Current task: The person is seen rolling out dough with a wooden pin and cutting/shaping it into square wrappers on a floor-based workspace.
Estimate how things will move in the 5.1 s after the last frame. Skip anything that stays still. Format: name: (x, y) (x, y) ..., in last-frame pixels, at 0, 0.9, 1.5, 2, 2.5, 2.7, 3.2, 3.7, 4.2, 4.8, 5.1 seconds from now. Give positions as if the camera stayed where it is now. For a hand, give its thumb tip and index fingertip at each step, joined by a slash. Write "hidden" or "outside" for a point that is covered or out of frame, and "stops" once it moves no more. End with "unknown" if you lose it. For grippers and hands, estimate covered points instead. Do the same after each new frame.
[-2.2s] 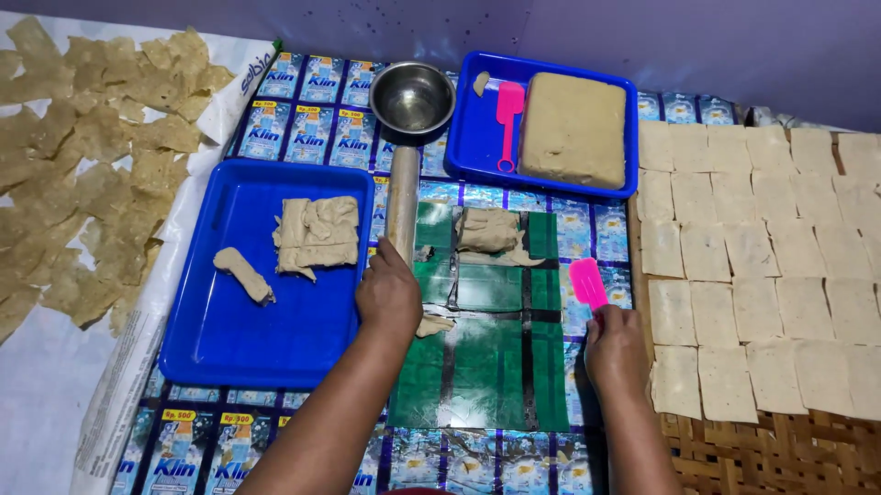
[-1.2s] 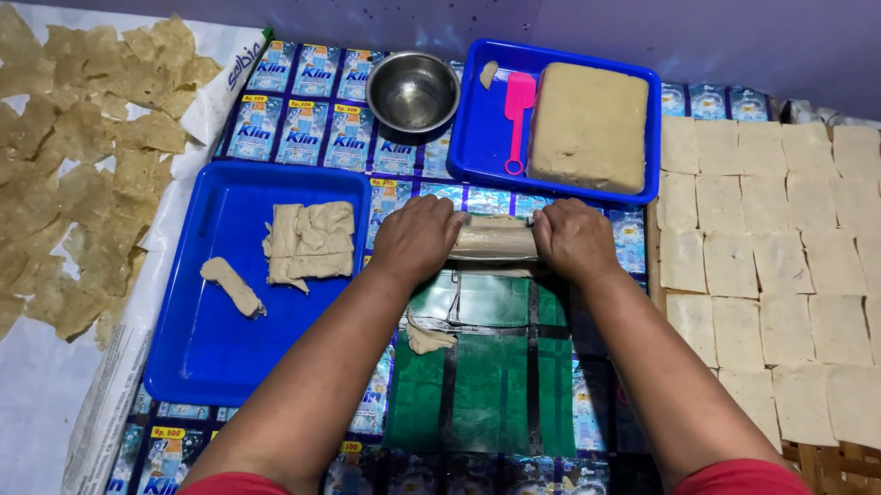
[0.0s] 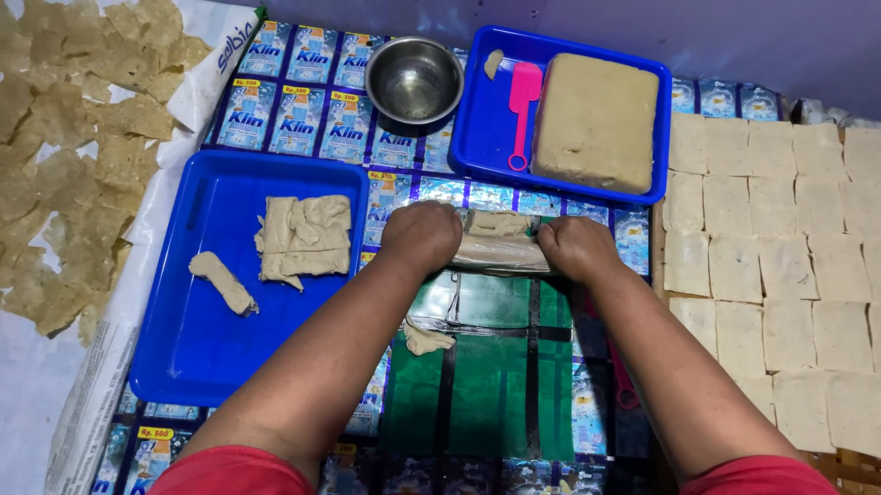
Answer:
wooden rolling pin: (497, 254) (495, 277) (496, 293) (495, 315) (498, 277) (495, 292) (485, 333) (491, 289) (488, 328) (488, 277) (483, 289)
left hand: (459, 213)/(450, 226) (455, 243)/(443, 250) (452, 270)/(444, 238) (451, 297)/(443, 267) (453, 227)/(445, 189) (452, 260)/(445, 223) (440, 332)/(433, 298) (446, 249)/(436, 217) (444, 325)/(432, 284) (444, 229)/(432, 195) (437, 254)/(426, 217)
right hand: (541, 230)/(551, 246) (542, 254)/(552, 267) (547, 275)/(552, 242) (547, 296)/(549, 266) (546, 229)/(560, 187) (540, 263)/(555, 223) (535, 328)/(557, 291) (538, 250)/(549, 211) (541, 320)/(548, 285) (535, 229)/(545, 191) (526, 250)/(540, 210)

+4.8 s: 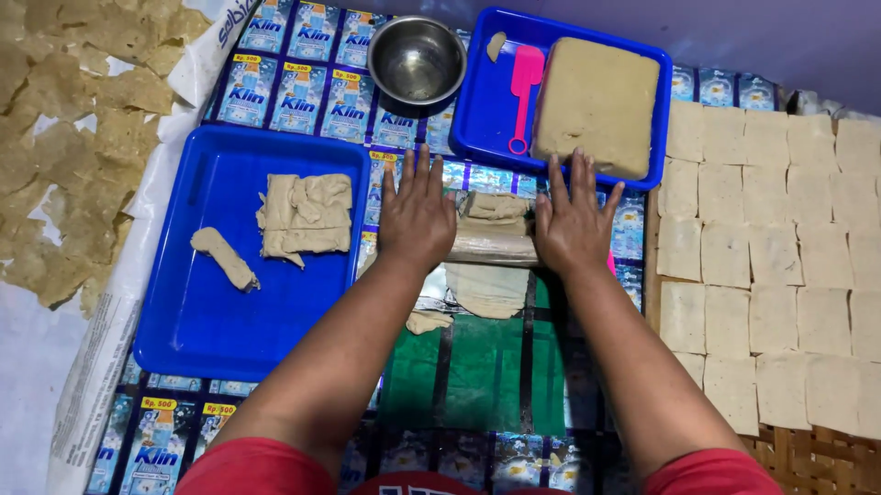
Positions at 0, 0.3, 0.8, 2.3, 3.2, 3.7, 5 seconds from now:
wooden rolling pin: (491, 247) (485, 255) (478, 258) (428, 249) (393, 226) stops
pink plastic spatula: (611, 268) (611, 268) (611, 268) (595, 300) (598, 313) (569, 309) (589, 353)
left hand: (450, 197)/(438, 163) (442, 221)/(432, 185) (442, 269)/(425, 234) (403, 330)/(370, 298) (473, 344)/(489, 330) (455, 356)/(471, 342) (498, 312)/(495, 304)
right hand: (540, 200)/(552, 162) (531, 221)/(547, 180) (528, 263)/(543, 230) (582, 299)/(607, 295) (561, 311)/(559, 299) (528, 303)/(528, 299) (579, 336)/(585, 343)

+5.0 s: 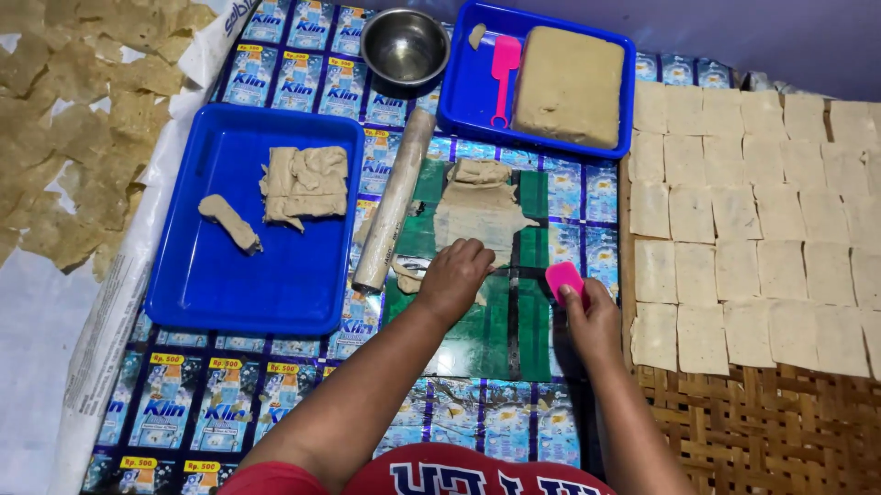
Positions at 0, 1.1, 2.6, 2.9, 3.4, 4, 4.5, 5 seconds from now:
pink plastic spatula: (575, 305) (570, 293) (515, 263) (578, 247) (570, 222) (575, 228) (565, 217) (571, 218)
thin strip of dough: (491, 269) (456, 292) (419, 198) stops
left hand: (491, 268)/(488, 260) (445, 274)/(460, 266) (431, 291)/(440, 272) (431, 291)/(433, 270) (432, 292)/(438, 263) stops
right hand: (566, 291)/(572, 298) (562, 283)/(566, 283) (514, 234)/(525, 232) (551, 240)/(556, 214) (550, 210)/(554, 209) (547, 230)/(551, 225) (541, 221)/(537, 217) (546, 223)/(546, 220)

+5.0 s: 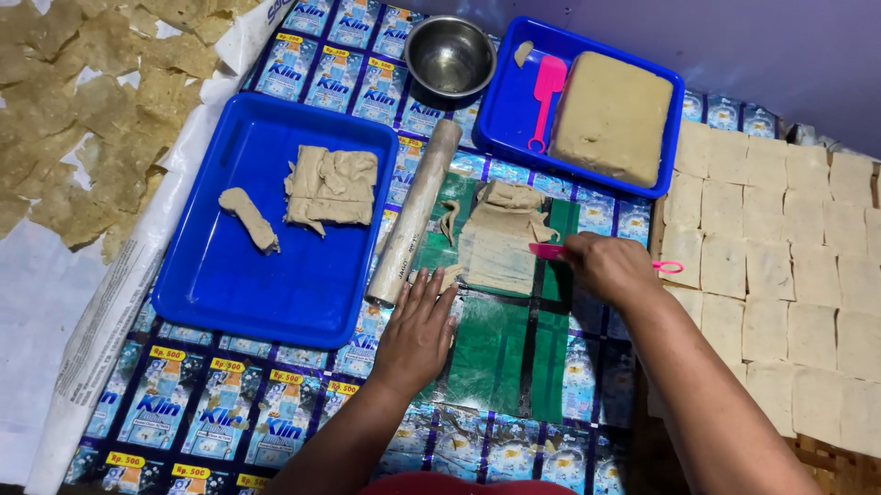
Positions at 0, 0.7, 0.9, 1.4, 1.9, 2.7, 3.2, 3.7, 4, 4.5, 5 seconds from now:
pink plastic spatula: (599, 258) (568, 246) (550, 241) (524, 271) (481, 307) (478, 282) (546, 313) (562, 293) (546, 308) (532, 306) (486, 286)
right hand: (573, 260)/(572, 256) (536, 251)/(539, 246) (520, 248)/(526, 241) (513, 254)/(525, 245) (481, 286)/(494, 288) (478, 258)/(491, 257) (550, 292)/(560, 296) (579, 282)/(567, 273) (542, 298)/(553, 309) (533, 298)/(549, 304) (486, 307)/(494, 293)

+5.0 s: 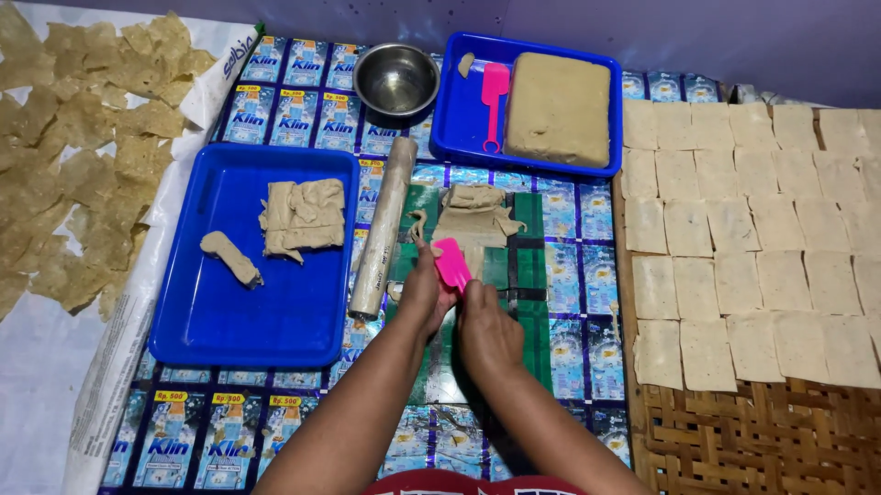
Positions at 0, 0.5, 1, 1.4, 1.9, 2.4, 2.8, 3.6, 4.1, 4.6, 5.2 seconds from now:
wooden rolling pin: (383, 228) (383, 228) (383, 228) (383, 228) (383, 228) (383, 228) (383, 228) (383, 228) (383, 228) (383, 228) (406, 231)
pink plastic spatula: (465, 290) (530, 294) (553, 281) (553, 281) (553, 281) (553, 281) (553, 281) (553, 281) (553, 281) (553, 281) (590, 268)
square dough wrapper: (469, 264) (465, 266) (452, 263) (491, 279) (655, 360) outside outside outside outside outside hidden
left hand: (418, 241)/(453, 251) (461, 267)/(449, 248) (443, 260)/(446, 229) (473, 273)/(471, 238) (606, 334)/(596, 311) (746, 462)/(762, 420) (755, 464)/(770, 422) (757, 464)/(765, 423) (732, 429)/(757, 419) (571, 343)/(577, 324) (443, 270)/(442, 240)
right hand: (466, 310)/(471, 295) (523, 311)/(536, 302) (478, 286)/(463, 284) (522, 269)/(501, 270) (677, 359)/(675, 354) outside outside outside outside (630, 351)/(624, 341) (601, 289)/(608, 283)

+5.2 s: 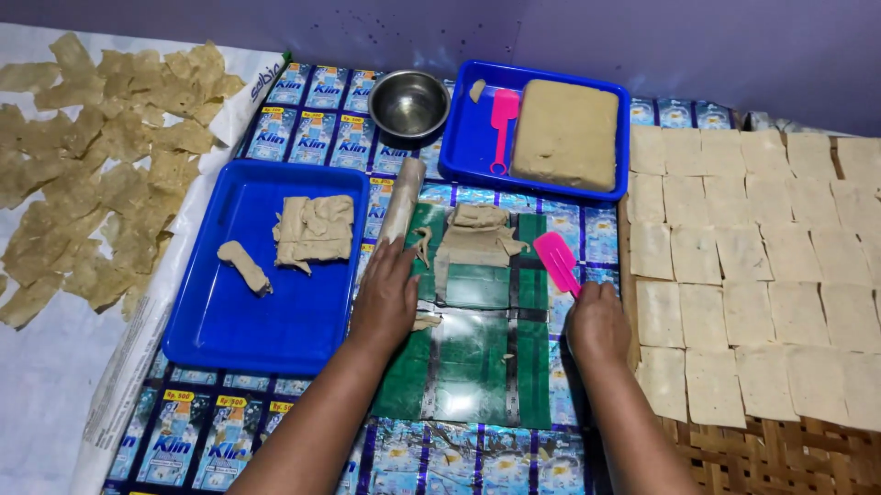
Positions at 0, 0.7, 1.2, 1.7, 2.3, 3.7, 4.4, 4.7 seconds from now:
wooden rolling pin: (390, 241) (376, 218) (376, 218) (393, 237) (457, 221) (467, 237) (463, 250) (464, 255)
pink plastic spatula: (573, 283) (571, 264) stops
lump of beige dough: (478, 231) (461, 206) (459, 218) stops
left hand: (416, 278)/(416, 250) (454, 209)/(456, 192) (445, 239)/(455, 218) (383, 274)/(362, 238) (451, 230)/(441, 202) (428, 191)/(422, 215) (427, 207)/(419, 231) (428, 213)/(420, 235)
right hand: (580, 304)/(588, 299) (472, 207)/(469, 194) (470, 245)/(466, 222) (513, 227)/(503, 215) (500, 193)/(519, 199) (507, 214)/(515, 225) (504, 229)/(512, 243) (503, 233)/(510, 245)

